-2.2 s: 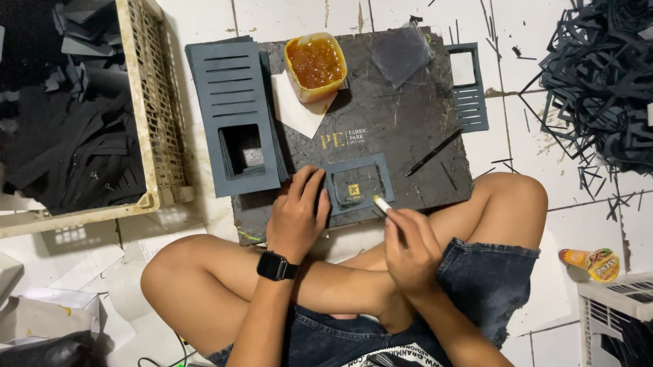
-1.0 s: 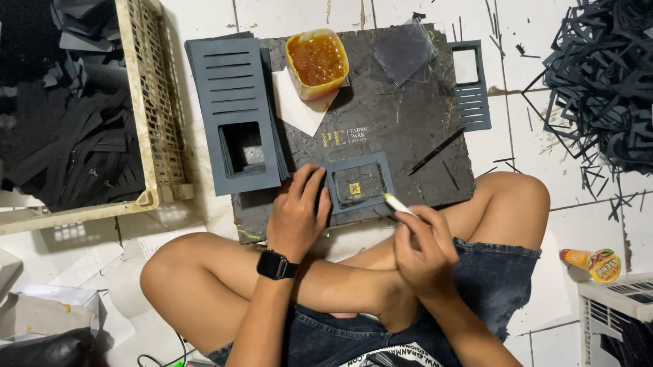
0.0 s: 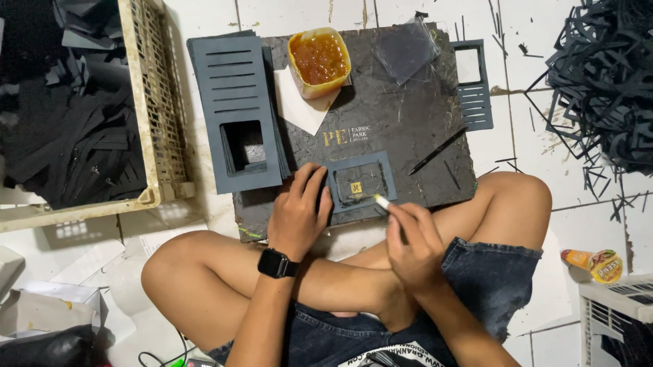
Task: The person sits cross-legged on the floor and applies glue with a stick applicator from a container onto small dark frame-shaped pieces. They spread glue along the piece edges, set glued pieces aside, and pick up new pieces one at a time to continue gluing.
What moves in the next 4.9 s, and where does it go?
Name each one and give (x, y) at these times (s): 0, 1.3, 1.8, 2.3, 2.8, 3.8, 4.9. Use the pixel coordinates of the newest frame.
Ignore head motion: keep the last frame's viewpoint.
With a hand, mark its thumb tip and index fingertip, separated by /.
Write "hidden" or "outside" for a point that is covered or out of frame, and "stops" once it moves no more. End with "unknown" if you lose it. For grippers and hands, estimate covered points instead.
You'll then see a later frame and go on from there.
white glue applicator stick: (385, 204) (357, 60) (334, 67) (359, 77) (406, 114) (353, 168) (358, 167)
right hand: (392, 215)/(387, 207) (370, 69)/(371, 55) (349, 51)/(351, 61) (375, 77)/(370, 72) (417, 101)/(401, 109) (358, 176)/(356, 172) (363, 180)/(358, 178)

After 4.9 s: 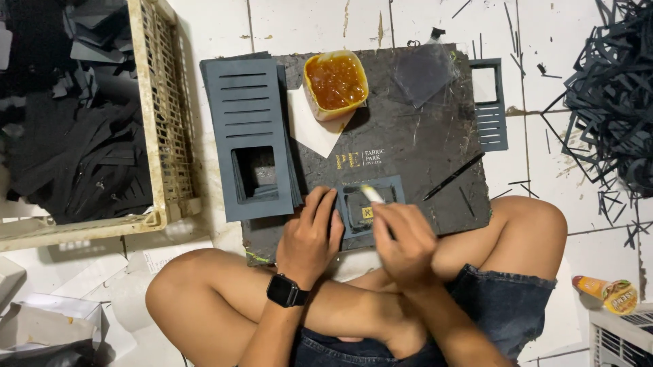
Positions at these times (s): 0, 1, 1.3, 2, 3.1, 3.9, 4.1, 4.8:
white glue applicator stick: (373, 196) (409, 194) (384, 194) (411, 188) (459, 183) hidden hidden hidden
dark slotted piece with window cutout: (353, 212) (353, 212) (351, 211) (353, 211) (346, 211) (346, 213) (347, 210) (337, 210)
clear plastic sheet: hidden hidden hidden hidden hidden (416, 78) (428, 90) (412, 147)
left hand: (333, 212)/(335, 191) (334, 211)/(336, 190) (334, 210)/(336, 189) (334, 209)/(336, 189) (331, 213)/(334, 193) (336, 224)/(341, 216) (335, 226)/(340, 218) (361, 233)/(366, 222)
right hand: (378, 209)/(373, 207) (410, 202)/(411, 194) (393, 201)/(390, 196) (419, 196)/(416, 191) (456, 196)/(474, 177) (404, 113)/(413, 87) (421, 120)/(434, 86) (406, 160)/(396, 137)

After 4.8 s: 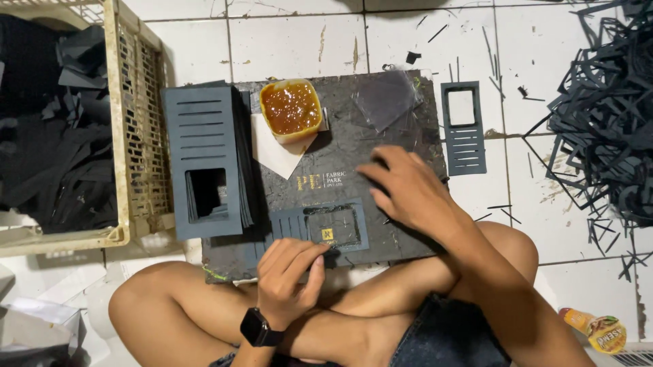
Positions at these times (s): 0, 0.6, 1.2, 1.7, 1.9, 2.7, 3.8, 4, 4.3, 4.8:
clear plastic sheet: (384, 171) (380, 176) (383, 176) (350, 289) (362, 301) (347, 296) (345, 309) (332, 300) (328, 314) (330, 325)
left hand: (320, 258)/(325, 248) (324, 277)/(328, 268) (320, 301)/(325, 292) (344, 298)/(345, 276) (346, 317)/(349, 311) (315, 302)/(329, 290) (303, 320)/(309, 321) (292, 301)/(304, 268) (301, 294)/(321, 258) (305, 326)/(337, 285)
right hand: (377, 184)/(367, 161) (376, 190)/(370, 179) (388, 168)/(380, 159) (355, 291)/(353, 282) (379, 280)/(377, 266) (365, 295)/(355, 290) (403, 310)/(360, 257) (354, 323)/(347, 311) outside/(323, 315) (326, 293)/(314, 242)

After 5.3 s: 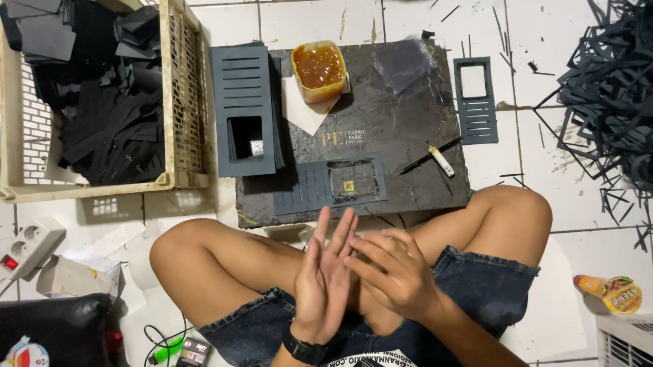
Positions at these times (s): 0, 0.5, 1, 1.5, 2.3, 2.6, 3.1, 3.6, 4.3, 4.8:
clear plastic sheet: (345, 250) (362, 226) (360, 185) stops
left hand: (314, 239)/(328, 206) (337, 243)/(340, 234) (338, 205)/(334, 205) (338, 203)/(335, 208) (337, 203)/(334, 213) (337, 203)/(333, 214) (337, 203)/(332, 215) (338, 202)/(330, 216) (332, 204)/(322, 206) (333, 205)/(323, 207)
right hand: (357, 273)/(347, 259) (389, 229)/(386, 212) (389, 197)/(389, 198) (386, 191)/(391, 203) (382, 192)/(394, 205) (382, 191)/(394, 206) (381, 191)/(395, 205) (382, 190)/(396, 204) (382, 195)/(386, 196) (378, 216)/(370, 199)

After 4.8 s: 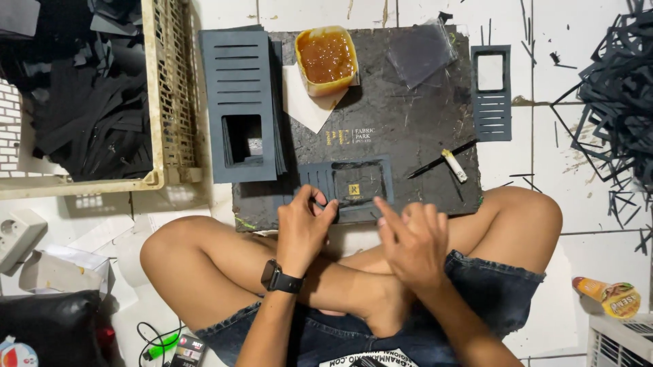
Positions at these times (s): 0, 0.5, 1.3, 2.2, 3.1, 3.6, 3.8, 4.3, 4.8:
left hand: (334, 206)/(323, 208) (332, 205)/(322, 208) (330, 204)/(323, 207) (328, 166)/(313, 170) (328, 168)/(312, 174) (329, 166)/(314, 175) (329, 166)/(314, 175) (329, 167)/(313, 178) (371, 162)/(356, 155)
right hand: (382, 218)/(375, 200) (352, 226)/(344, 206) (389, 220)/(381, 201) (348, 194)/(330, 177) (351, 194)/(334, 172) (379, 187)/(363, 165) (360, 189)/(343, 167) (399, 187)/(380, 164) (396, 185)/(377, 166)

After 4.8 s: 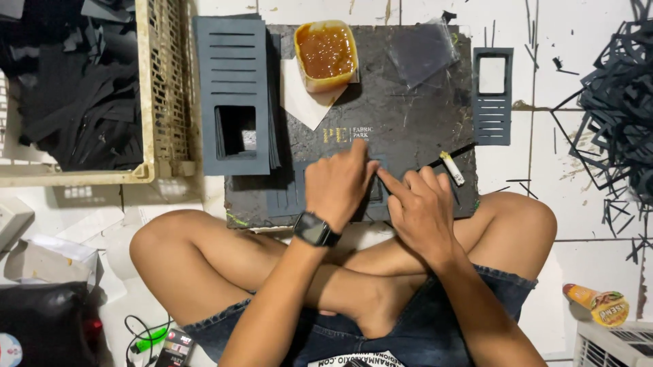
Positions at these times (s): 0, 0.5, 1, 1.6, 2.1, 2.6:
dark slotted piece with window cutout: (328, 189) (328, 189) (325, 188) (328, 185) (330, 190) (338, 238)
clear plastic sheet: (366, 186) (366, 185) (365, 183) (357, 181) (360, 185) (341, 210)
left hand: (370, 167)/(355, 159) (373, 162)/(356, 148) (370, 161)/(354, 151) (338, 171)/(328, 168) (322, 191)/(310, 161) (320, 236)/(320, 226)
right hand: (395, 191)/(376, 172) (396, 217)/(380, 199) (387, 219)/(373, 199) (402, 237)/(387, 220) (394, 260)/(386, 244) (376, 254)/(368, 228)

